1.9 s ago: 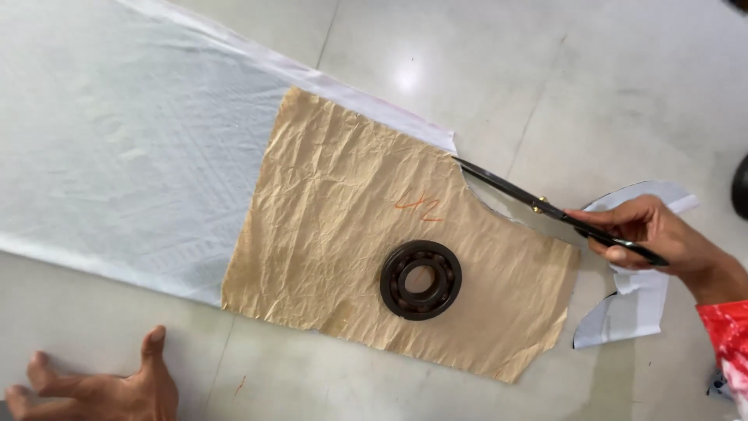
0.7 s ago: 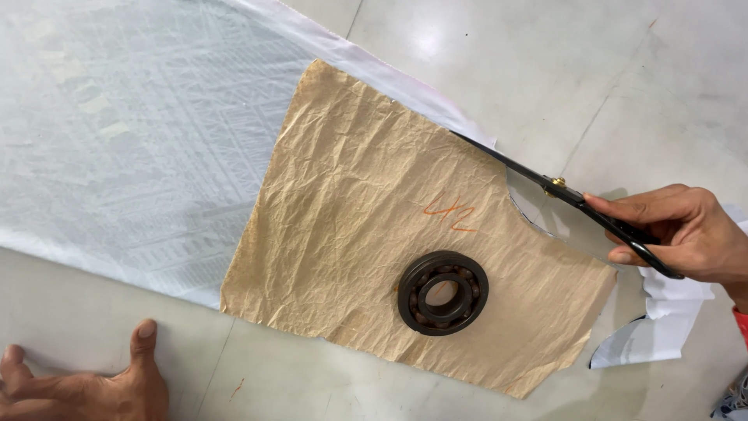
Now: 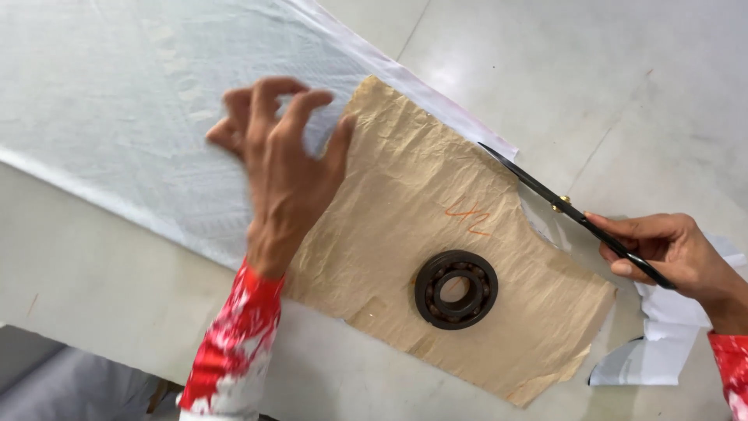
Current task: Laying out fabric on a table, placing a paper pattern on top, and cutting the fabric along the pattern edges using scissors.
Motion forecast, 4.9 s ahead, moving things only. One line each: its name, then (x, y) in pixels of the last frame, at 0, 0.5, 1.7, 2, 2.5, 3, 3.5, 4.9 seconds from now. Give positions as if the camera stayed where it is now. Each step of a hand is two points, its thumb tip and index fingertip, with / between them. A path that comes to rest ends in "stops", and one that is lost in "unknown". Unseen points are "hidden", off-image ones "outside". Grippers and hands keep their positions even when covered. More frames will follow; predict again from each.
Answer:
black tailor's scissors: (567, 208) (581, 204) (561, 195) (544, 188) (529, 176) (514, 166) (504, 161) (488, 150)
brown paper pattern: (438, 243) (425, 236) (438, 264) stops
left hand: (346, 120)/(326, 106) (355, 106)/(351, 96) (338, 214)/(340, 217) (340, 216)/(340, 218) (337, 220)/(336, 218) (334, 219)/(331, 217) (332, 220)/(331, 214) (329, 222)/(325, 213)
right hand: (612, 270)/(592, 220) (631, 265)/(603, 211) (609, 260)/(591, 204) (589, 253)/(573, 197) (572, 246)/(561, 187) (557, 236)/(543, 177) (546, 229)/(531, 170) (526, 216)/(515, 160)

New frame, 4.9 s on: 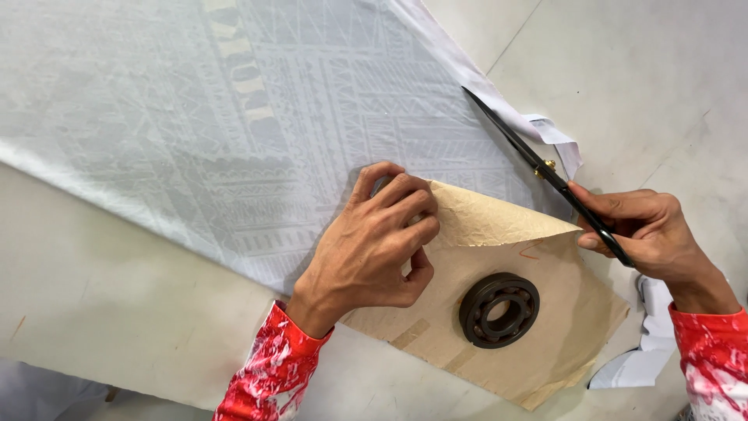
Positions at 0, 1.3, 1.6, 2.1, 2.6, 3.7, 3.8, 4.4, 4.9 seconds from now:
black tailor's scissors: (546, 172) (518, 133) (507, 121) (492, 99) (478, 83) (446, 46) (439, 37) (411, 3) outside
brown paper pattern: (489, 287) (472, 282) (471, 282) (468, 279) (461, 275) (450, 261) (449, 262) (445, 255) (440, 254)
right hand: (579, 244)/(575, 186) (555, 213)/(548, 151) (540, 197)/(535, 137) (532, 183)/(521, 116) (518, 167)/(507, 100) (480, 134)/(474, 62) (475, 127)/(468, 54) (449, 96)/(441, 24) (436, 79)/(429, 9)

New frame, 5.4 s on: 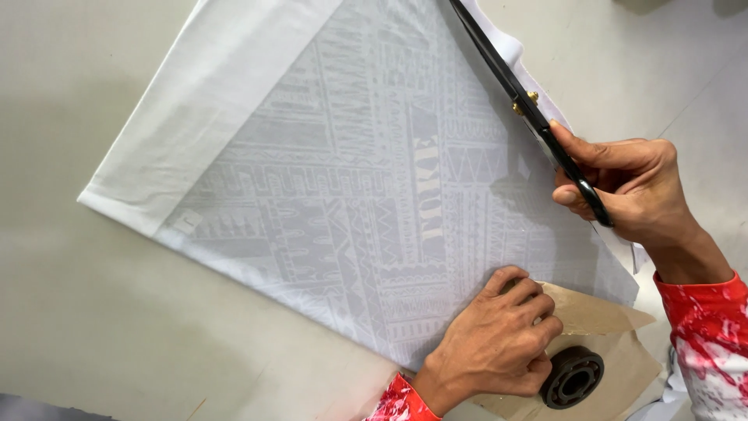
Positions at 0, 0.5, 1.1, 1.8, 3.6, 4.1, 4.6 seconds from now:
black tailor's scissors: (527, 108) (511, 83) (492, 48) outside hidden outside (58, 418)
brown paper pattern: (567, 352) (569, 351) (564, 359) (551, 365) (495, 372) stops
left hand: (534, 349)/(532, 337) (531, 352)/(532, 340) (529, 354)/(529, 342) (529, 362)/(531, 340) (12, 270)/(2, 271) (30, 54)/(24, 48) (94, 220)/(175, 36)
right hand: (551, 196)/(552, 129) (541, 175)/(540, 107) (528, 143)/(521, 71) (507, 95)/(504, 21) unknown

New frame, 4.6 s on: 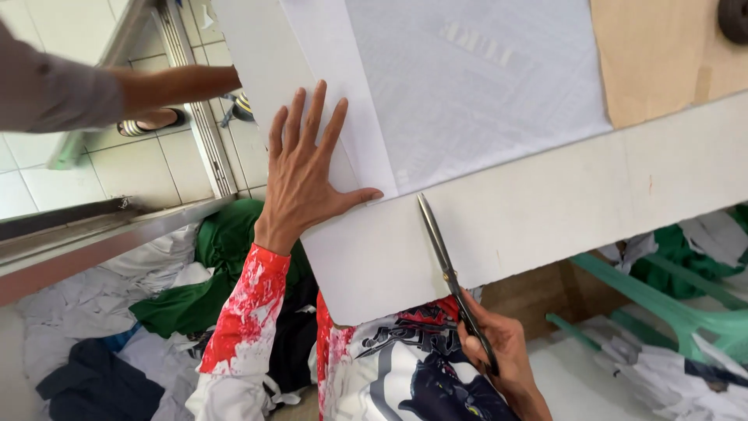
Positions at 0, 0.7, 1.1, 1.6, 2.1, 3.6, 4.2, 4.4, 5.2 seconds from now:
black tailor's scissors: (451, 278) (422, 248) (420, 249) (410, 222) (406, 201) (398, 156) (391, 133) (385, 120) (370, 90)
right hand: (467, 342)/(459, 291) (427, 306)/(431, 263) (430, 307)/(428, 263) (416, 281)/(423, 238) (417, 257)/(417, 217) (412, 208)/(411, 176) (407, 182)/(403, 152) (398, 172)/(400, 139) (383, 142)/(386, 109)

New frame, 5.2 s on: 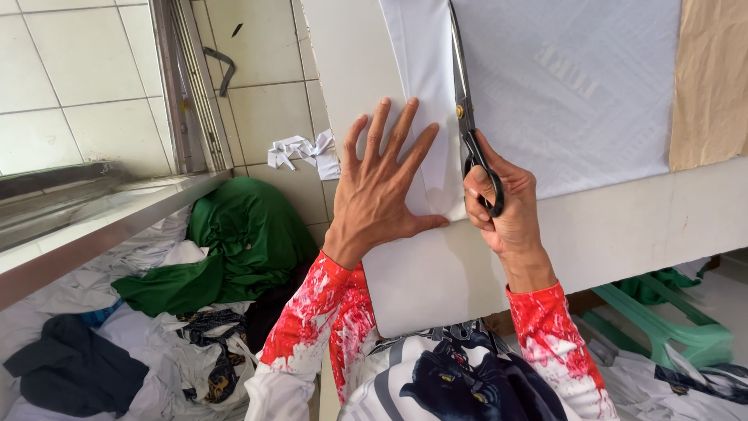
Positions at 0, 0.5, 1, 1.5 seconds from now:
black tailor's scissors: (464, 112) (463, 95) (465, 94) (535, 238)
white fabric edge strip: (425, 72) (425, 72) (425, 72) (346, 68)
left hand: (451, 222)/(435, 127) (451, 223)/(436, 128) (457, 219)/(438, 128) (322, 236)/(317, 238)
right hand: (474, 170)/(472, 132) (470, 151)/(470, 115) (471, 148)/(474, 115) (534, 301)/(547, 259)

